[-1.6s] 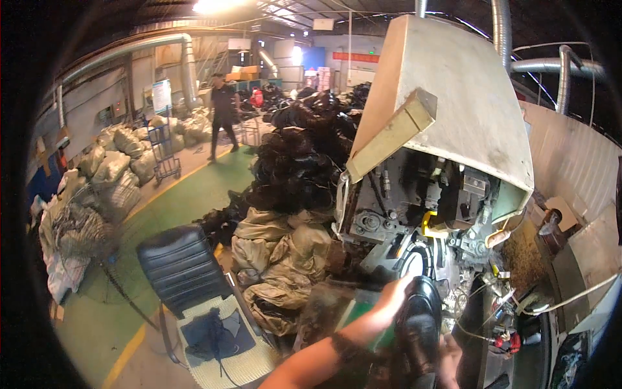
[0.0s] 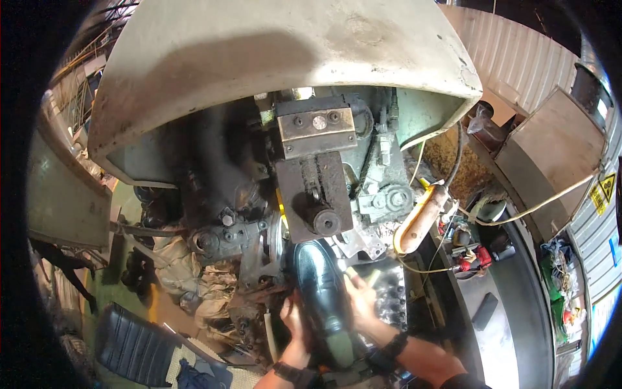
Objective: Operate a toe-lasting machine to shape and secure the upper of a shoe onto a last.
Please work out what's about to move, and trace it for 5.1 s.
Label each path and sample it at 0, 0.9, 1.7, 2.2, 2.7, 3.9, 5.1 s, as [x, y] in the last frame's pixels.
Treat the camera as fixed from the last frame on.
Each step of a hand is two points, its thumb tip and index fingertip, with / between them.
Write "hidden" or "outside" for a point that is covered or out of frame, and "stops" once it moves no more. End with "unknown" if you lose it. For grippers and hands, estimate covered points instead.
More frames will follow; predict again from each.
black leather shoe on a green last: [323, 297] [322, 287] [311, 269] [322, 277] [333, 286] hidden hidden
black leather shoe upper: hidden hidden hidden hidden hidden [505, 266] [507, 377]
pale green shoe last: hidden hidden hidden hidden hidden [510, 234] [529, 326]
left hand: [292, 293]/[300, 292] [263, 329]/[252, 317] [351, 330]/[304, 303] [391, 316]/[347, 282] [358, 323]/[311, 299] [428, 311]/[428, 286] [495, 349]/[506, 347]
right hand: [345, 276]/[345, 267] [415, 291]/[421, 285] [411, 312]/[412, 312] [391, 282]/[384, 275] [378, 319]/[380, 301] [500, 279]/[503, 289] outside

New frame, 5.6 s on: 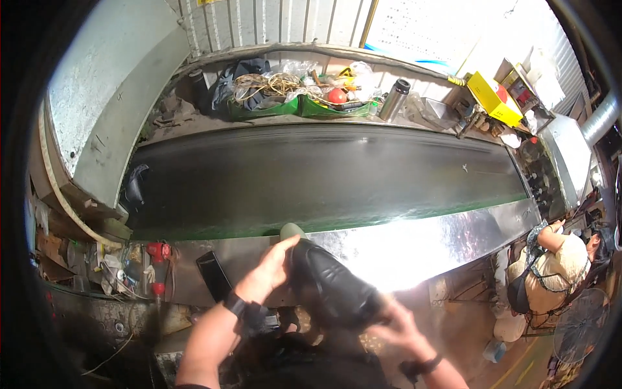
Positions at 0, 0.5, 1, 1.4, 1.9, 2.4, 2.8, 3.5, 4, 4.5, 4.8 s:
black leather shoe upper: [330, 285] [321, 278] [323, 281] [312, 290] outside outside outside outside outside hidden hidden
pale green shoe last: [292, 234] [338, 305] [345, 316] [341, 334] outside outside outside outside outside outside outside
left hand: [297, 236]/[309, 246] [288, 233]/[286, 239] [311, 253]/[288, 246] [292, 252]/[283, 254] [173, 356]/[177, 350] outside outside outside outside outside outside
right hand: [371, 327]/[377, 299] [335, 326]/[363, 286] [345, 340]/[351, 302] [356, 338]/[355, 292] [250, 363]/[235, 337] outside outside outside outside outside outside

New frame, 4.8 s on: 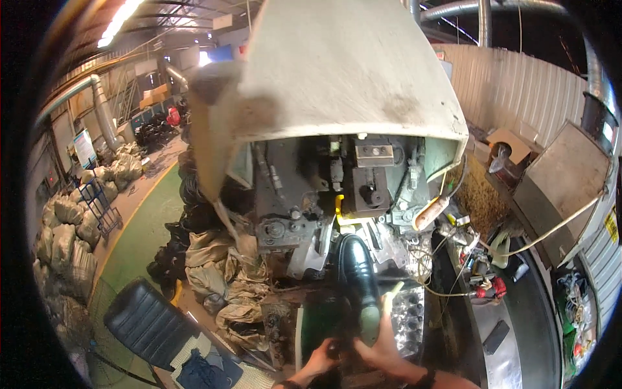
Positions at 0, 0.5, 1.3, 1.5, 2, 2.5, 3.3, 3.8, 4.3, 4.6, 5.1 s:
black leather shoe on a green last: [342, 356] [262, 368] [508, 387] outside hidden hidden hidden hidden hidden hidden hidden
black leather shoe upper: [518, 269] [518, 269] [518, 269] [518, 269] [518, 269] [526, 274] outside outside outside outside outside
pale green shoe last: hidden hidden [509, 263] [509, 263] [509, 263] [509, 263] [520, 274] [532, 355] [522, 375] [519, 362] outside
left hand: [344, 360]/[339, 341] [226, 339]/[239, 318] [487, 362]/[485, 360] [470, 379]/[469, 372] [489, 341]/[491, 317] [518, 296]/[524, 273] [503, 287]/[505, 269] [506, 381]/[512, 383] [522, 370]/[516, 379] [513, 368]/[509, 370] [505, 376]/[495, 371]
right hand: [356, 339]/[388, 299] outside/[347, 365] outside unknown

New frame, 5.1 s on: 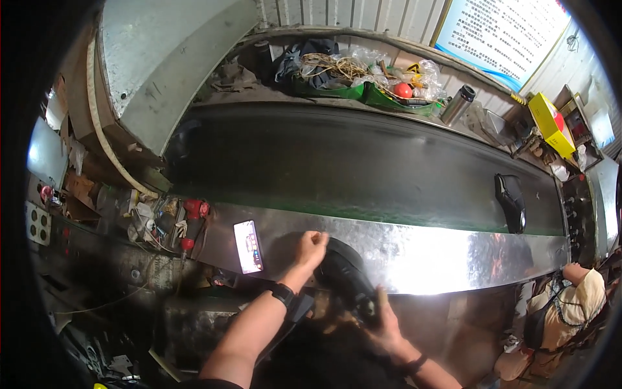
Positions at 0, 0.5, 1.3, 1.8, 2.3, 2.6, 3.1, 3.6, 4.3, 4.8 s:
black leather shoe upper: [345, 277] [342, 277] [179, 387] outside outside stops
pale green shoe last: [367, 309] [364, 316] outside outside outside outside outside stops
left hand: [332, 237]/[319, 240] [331, 243]/[315, 240] [141, 388]/outside outside outside outside outside [214, 378]/[205, 369] outside unknown
right hand: [361, 328]/[383, 289] [360, 328]/[372, 294] [196, 358]/[187, 332] outside/[152, 372] [149, 383]/[149, 364] [152, 378]/[151, 362] [148, 375]/[146, 366] [153, 369]/[155, 356] outside/[147, 376] outside

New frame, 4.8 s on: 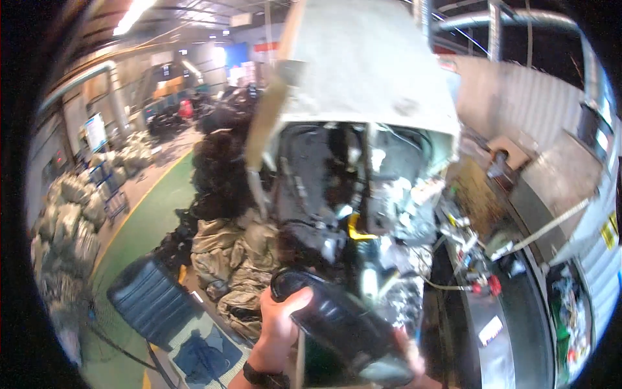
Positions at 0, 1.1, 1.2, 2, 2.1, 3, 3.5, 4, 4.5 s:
black leather shoe upper: hidden [528, 275] [528, 275] [528, 275] [528, 275] [518, 354] outside outside outside
pale green shoe last: hidden [517, 265] [517, 265] [517, 265] [517, 265] [517, 265] [526, 285] [530, 366] [533, 359]
left hand: [312, 293]/[312, 275] [466, 354]/[470, 347] [465, 350]/[469, 343] [481, 341]/[487, 321] [481, 340]/[486, 321] [524, 284]/[524, 275] [499, 289]/[510, 275] outside [510, 368]/[505, 370]

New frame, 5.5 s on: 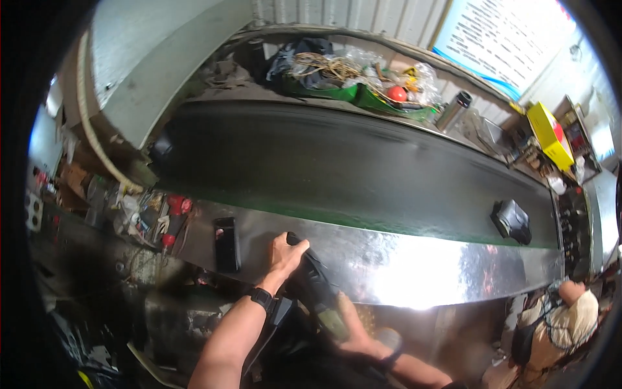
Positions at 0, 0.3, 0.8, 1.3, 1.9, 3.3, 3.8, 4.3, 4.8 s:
black leather shoe upper: [313, 280] [291, 295] [173, 371] outside [118, 381] outside stops
pale green shoe last: [332, 323] [334, 341] outside outside outside outside stops
left hand: [306, 243]/[298, 244] [267, 255]/[261, 256] [116, 360]/[118, 358] outside outside/[135, 387] [227, 384]/outside outside unknown
right hand: [328, 337]/[340, 296] [326, 285]/[332, 261] [177, 368]/[170, 346] outside/[142, 375] [129, 373]/[127, 357] [191, 320]/[190, 293] [162, 304]/[160, 274] outside outside

